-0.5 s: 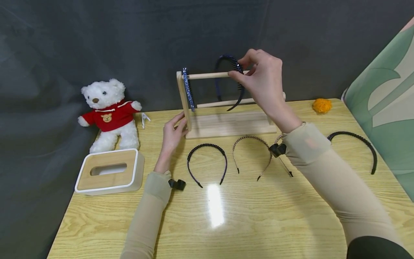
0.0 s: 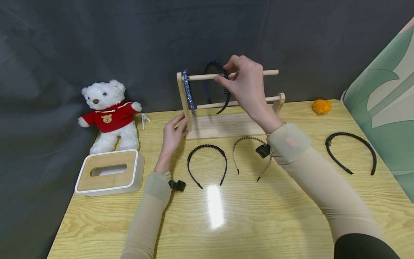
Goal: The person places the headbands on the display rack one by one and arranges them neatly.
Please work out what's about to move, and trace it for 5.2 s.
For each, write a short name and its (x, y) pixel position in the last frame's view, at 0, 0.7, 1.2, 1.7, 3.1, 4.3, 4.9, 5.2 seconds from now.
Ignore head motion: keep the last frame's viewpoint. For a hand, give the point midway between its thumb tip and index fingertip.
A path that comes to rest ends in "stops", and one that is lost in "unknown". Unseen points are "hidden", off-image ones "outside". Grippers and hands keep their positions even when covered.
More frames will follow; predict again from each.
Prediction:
navy beaded headband: (219, 67) (210, 74) (206, 77) (205, 77) (204, 84) stops
right hand: (225, 74) (212, 78) (207, 79) (207, 77) (284, 89) (335, 113) (353, 128) (360, 134)

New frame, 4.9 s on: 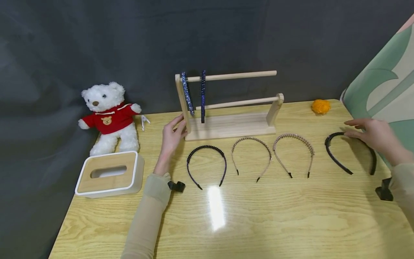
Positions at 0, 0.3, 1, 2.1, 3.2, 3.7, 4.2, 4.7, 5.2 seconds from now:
navy toothed headband: (346, 134) (346, 134) (347, 134) (355, 132) (358, 119) (353, 113) (349, 107) (346, 103) (343, 99)
right hand: (352, 128) (359, 134) (358, 135) (370, 134) (374, 124) (370, 118) (367, 114) (356, 111) (351, 108)

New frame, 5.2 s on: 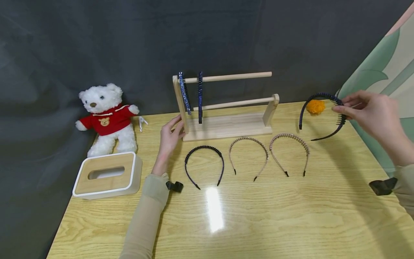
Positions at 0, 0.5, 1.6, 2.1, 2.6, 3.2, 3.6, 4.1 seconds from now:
navy toothed headband: (332, 98) (325, 90) (321, 71) (316, 65) (310, 61) (302, 58) (296, 58) (286, 56)
right hand: (344, 107) (334, 100) (329, 82) (324, 76) (319, 71) (309, 69) (303, 68) (292, 67)

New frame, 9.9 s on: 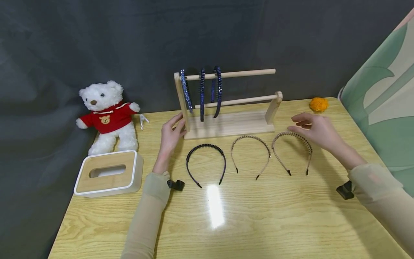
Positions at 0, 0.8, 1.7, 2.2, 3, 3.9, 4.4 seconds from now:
pink beaded headband: (292, 134) (292, 134) (291, 133) (292, 135) (296, 133) (304, 121) (307, 117)
right hand: (295, 124) (303, 137) (303, 139) (305, 138) (310, 136) (323, 127) (326, 125)

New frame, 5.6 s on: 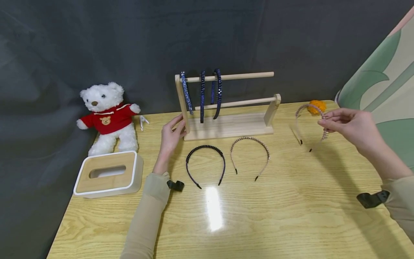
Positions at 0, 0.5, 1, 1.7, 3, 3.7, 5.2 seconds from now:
pink beaded headband: (314, 106) (318, 99) (319, 87) (320, 77) (313, 52) (298, 48) (267, 53)
right hand: (325, 122) (328, 115) (329, 107) (329, 96) (321, 74) (306, 69) (276, 72)

